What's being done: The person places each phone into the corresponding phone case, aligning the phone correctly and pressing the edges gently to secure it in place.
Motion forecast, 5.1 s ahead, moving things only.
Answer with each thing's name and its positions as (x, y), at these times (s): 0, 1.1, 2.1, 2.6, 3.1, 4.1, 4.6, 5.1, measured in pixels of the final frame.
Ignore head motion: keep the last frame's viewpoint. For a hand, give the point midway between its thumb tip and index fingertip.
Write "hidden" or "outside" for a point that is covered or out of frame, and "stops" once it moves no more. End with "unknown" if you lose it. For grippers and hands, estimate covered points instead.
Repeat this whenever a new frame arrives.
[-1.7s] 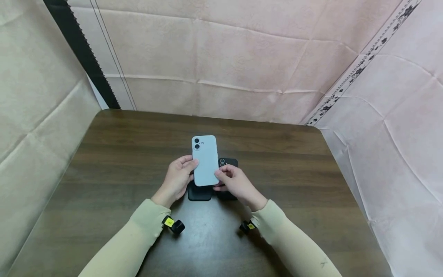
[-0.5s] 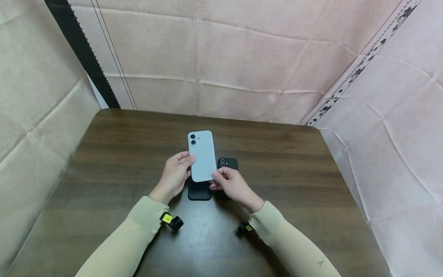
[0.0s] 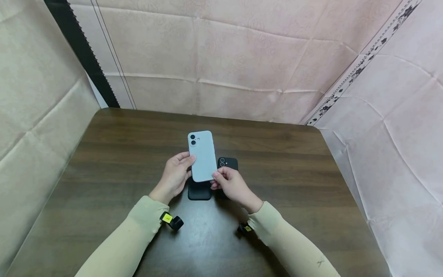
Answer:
phone in light blue case: (202, 156) (205, 161) (205, 172) (204, 173) (205, 174) (208, 170) (211, 167) (212, 166)
left hand: (193, 154) (196, 158) (195, 153) (194, 153) (196, 153) (196, 152) (202, 159) (202, 159)
right hand: (210, 176) (213, 168) (211, 173) (211, 173) (211, 172) (214, 169) (218, 166) (218, 166)

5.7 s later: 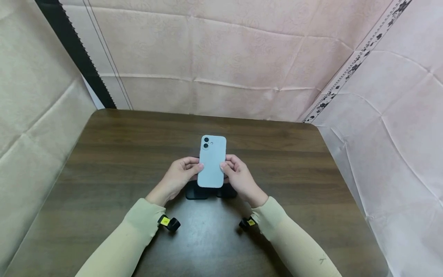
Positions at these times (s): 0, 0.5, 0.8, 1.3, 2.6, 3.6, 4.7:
left hand: (202, 164) (203, 167) (203, 170) (204, 173) (199, 165) (200, 162) unknown

